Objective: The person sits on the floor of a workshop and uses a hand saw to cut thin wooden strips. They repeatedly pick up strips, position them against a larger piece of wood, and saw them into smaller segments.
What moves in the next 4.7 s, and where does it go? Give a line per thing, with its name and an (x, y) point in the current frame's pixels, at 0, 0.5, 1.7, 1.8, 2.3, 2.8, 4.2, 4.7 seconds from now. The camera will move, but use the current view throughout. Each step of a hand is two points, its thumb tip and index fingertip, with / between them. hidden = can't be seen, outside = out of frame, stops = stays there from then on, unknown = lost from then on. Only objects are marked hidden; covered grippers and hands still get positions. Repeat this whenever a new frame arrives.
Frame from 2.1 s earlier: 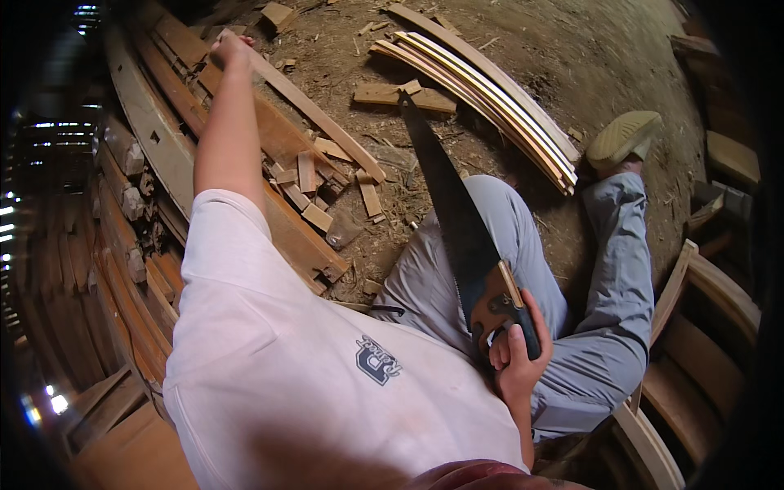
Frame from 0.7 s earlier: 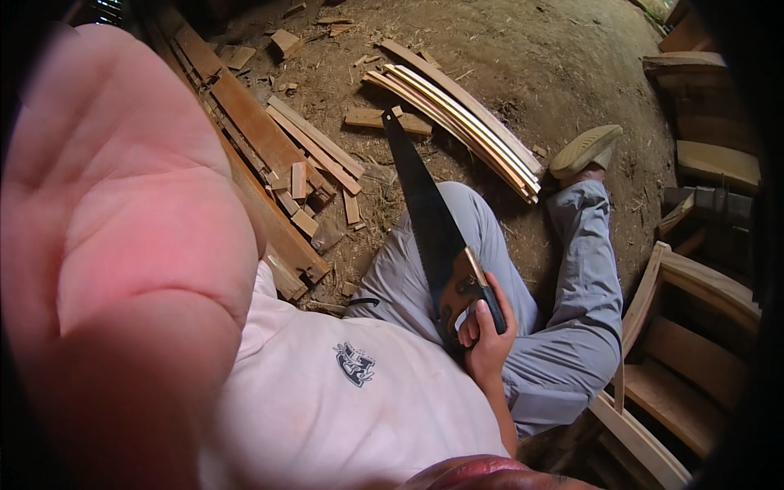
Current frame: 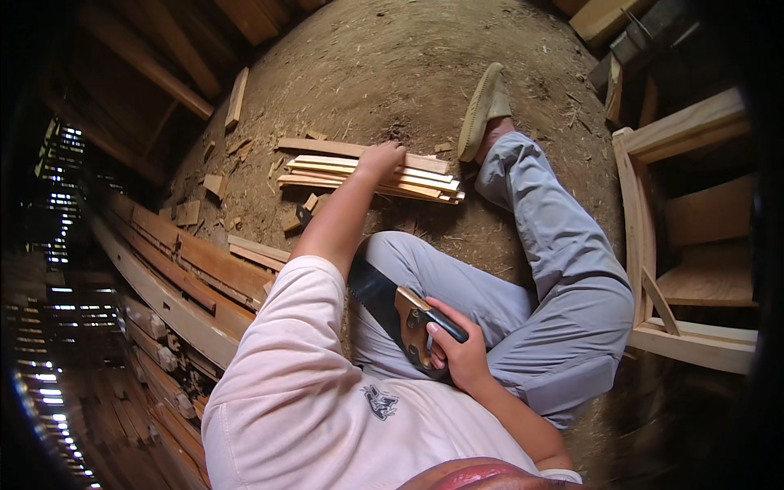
hand saw: (382, 298) (382, 297) (388, 299) (390, 303) (392, 315) (396, 312) (387, 274) (389, 271)
thin wooden strip: (360, 151) (352, 158) (337, 251) (336, 260) (362, 256) (380, 254) (177, 282) (272, 360)
left hand: (394, 164)/(400, 156) (377, 159)/(378, 157) (435, 218)/(428, 210) (438, 219)/(431, 213) (451, 233)/(447, 230) (459, 235)/(426, 202) (177, 311)/(165, 305) (271, 320)/(263, 319)
right hand: (429, 327)/(427, 304) (431, 328)/(427, 305) (451, 314)/(444, 294) (451, 315)/(444, 295) (446, 318)/(441, 297) (448, 314)/(446, 298) (468, 299)/(466, 307) (473, 306)/(470, 314)

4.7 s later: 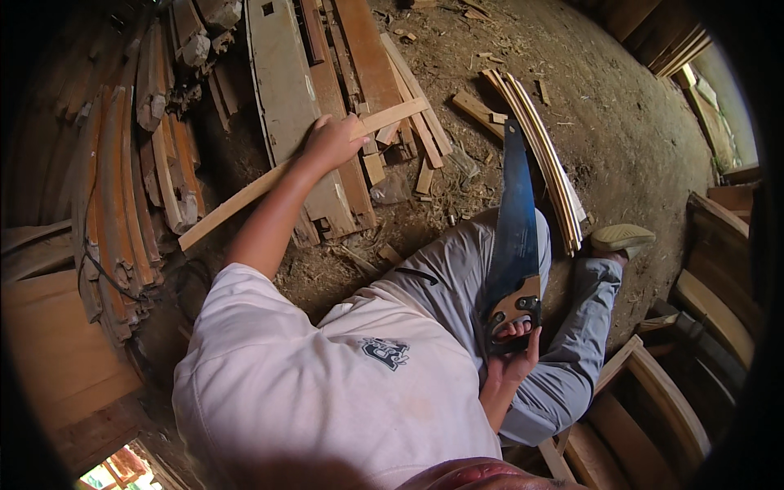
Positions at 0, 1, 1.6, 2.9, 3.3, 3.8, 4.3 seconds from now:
hand saw: (517, 239) (424, 201) (434, 230) (405, 188) (417, 206) (417, 202) (388, 150)
left hand: (366, 137)/(354, 125) (347, 133)/(346, 142) stops
right hand: (541, 325)/(530, 326) (449, 278)/(469, 287) (456, 304)/(483, 319) (434, 251)/(445, 209) (446, 278)/(456, 236) (446, 273)/(457, 232) (412, 213)/(422, 177)

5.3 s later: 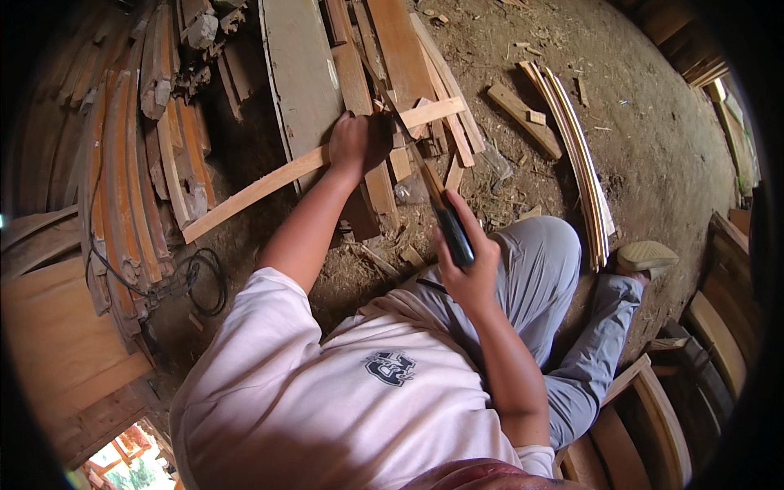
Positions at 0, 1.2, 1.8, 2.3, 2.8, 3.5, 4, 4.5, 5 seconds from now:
hand saw: (419, 162) (425, 154) (454, 221) (432, 176) (466, 226) (410, 156) (451, 233) (404, 142) (415, 171)
right hand: (440, 236)/(454, 194) (451, 229)/(465, 190) (477, 296)/(493, 255) (458, 255)/(473, 214) (495, 310)/(513, 271) (429, 226)/(443, 186) (476, 310)/(491, 270) (430, 217)/(444, 177) (434, 248)/(452, 204)

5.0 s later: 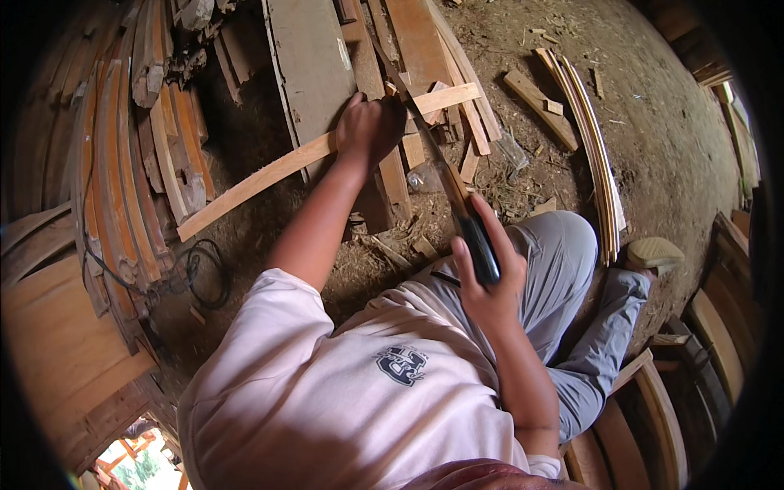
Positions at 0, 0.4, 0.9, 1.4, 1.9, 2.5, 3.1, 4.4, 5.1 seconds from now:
hand saw: (439, 163) (479, 244) (434, 143) (454, 195) (475, 241) (460, 199) (451, 170) (442, 157) (446, 156)
right hand: (457, 247)/(478, 201) (504, 340)/(527, 296) (452, 222)/(470, 179) (475, 273)/(495, 224) (495, 331)/(519, 283) (480, 287)/(502, 240) (467, 257)/(489, 210) (458, 235)/(477, 189) (461, 237)/(478, 195)

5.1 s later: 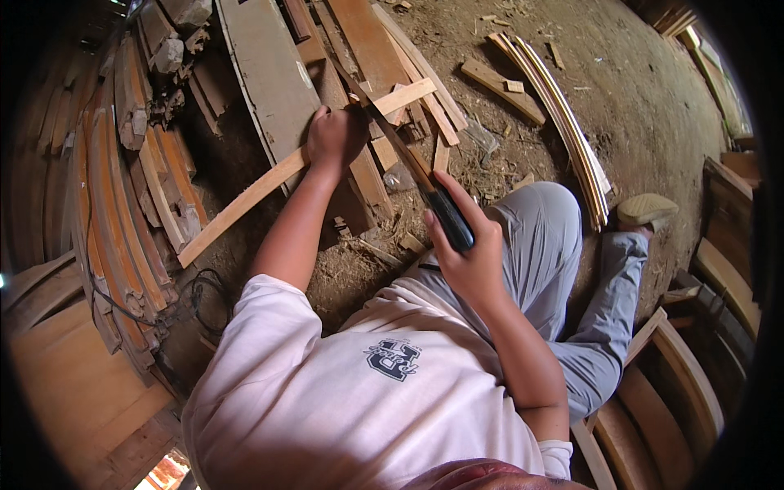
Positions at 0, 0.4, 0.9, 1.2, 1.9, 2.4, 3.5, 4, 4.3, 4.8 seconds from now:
hand saw: (402, 147) (442, 217) (447, 219) (438, 206) (422, 183) (452, 226) (396, 140) (444, 207) (409, 149) (474, 200)
thin wooden strip: (299, 158) (296, 162) (298, 160) (299, 159) (299, 159) (299, 160) (299, 158) (299, 160) (267, 181) (266, 179)
short wooden offcut: hidden hidden hidden hidden hidden hidden hidden hidden (362, 153) (378, 140)
left hand: (351, 122)/(347, 131) (345, 123)/(344, 126) (342, 120)/(343, 124) (343, 122)/(343, 127) (342, 123)/(342, 127) (344, 119)/(345, 124) (352, 123)/(347, 132) (345, 119)/(346, 123) (353, 107)/(348, 122) (350, 101)/(343, 116)
right hand: (430, 220)/(439, 177) (483, 294)/(495, 242) (489, 303)/(501, 254) (480, 282)/(489, 233) (454, 254)/(464, 207) (489, 311)/(503, 262) (423, 212)/(432, 165) (482, 289)/(493, 236) (439, 219)/(449, 178) (469, 269)/(488, 221)

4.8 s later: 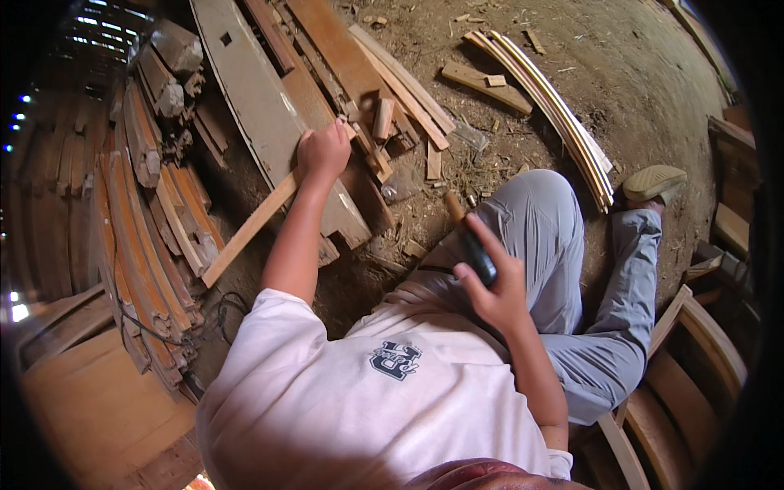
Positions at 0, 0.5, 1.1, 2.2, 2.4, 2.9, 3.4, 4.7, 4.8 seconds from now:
hand saw: (443, 196) (433, 211) (433, 211) (433, 211) (433, 211) (419, 202) (416, 187) stops
thin wooden strip: (272, 202) (332, 190) (377, 205) (255, 146) (256, 146) (269, 204) (358, 72) (401, 74) (402, 74)
short wooden offcut: (371, 154) (386, 169) (436, 208) (536, 174) (503, 93) hidden hidden hidden hidden
left hand: (339, 121)/(337, 136) (367, 119)/(367, 148) (420, 144)/(416, 177) (260, 115)/(272, 142) (260, 115)/(271, 145) (310, 102)/(307, 131) outside (268, 108)/(251, 103) (269, 108)/(251, 102)
right hand: (458, 266)/(472, 216) (432, 221)/(449, 193) (444, 188)/(450, 182) (574, 186)/(578, 174) (522, 146)/(537, 119) (450, 239)/(464, 226) (387, 236)/(391, 198) (434, 132)/(447, 126) (433, 140)/(444, 132)

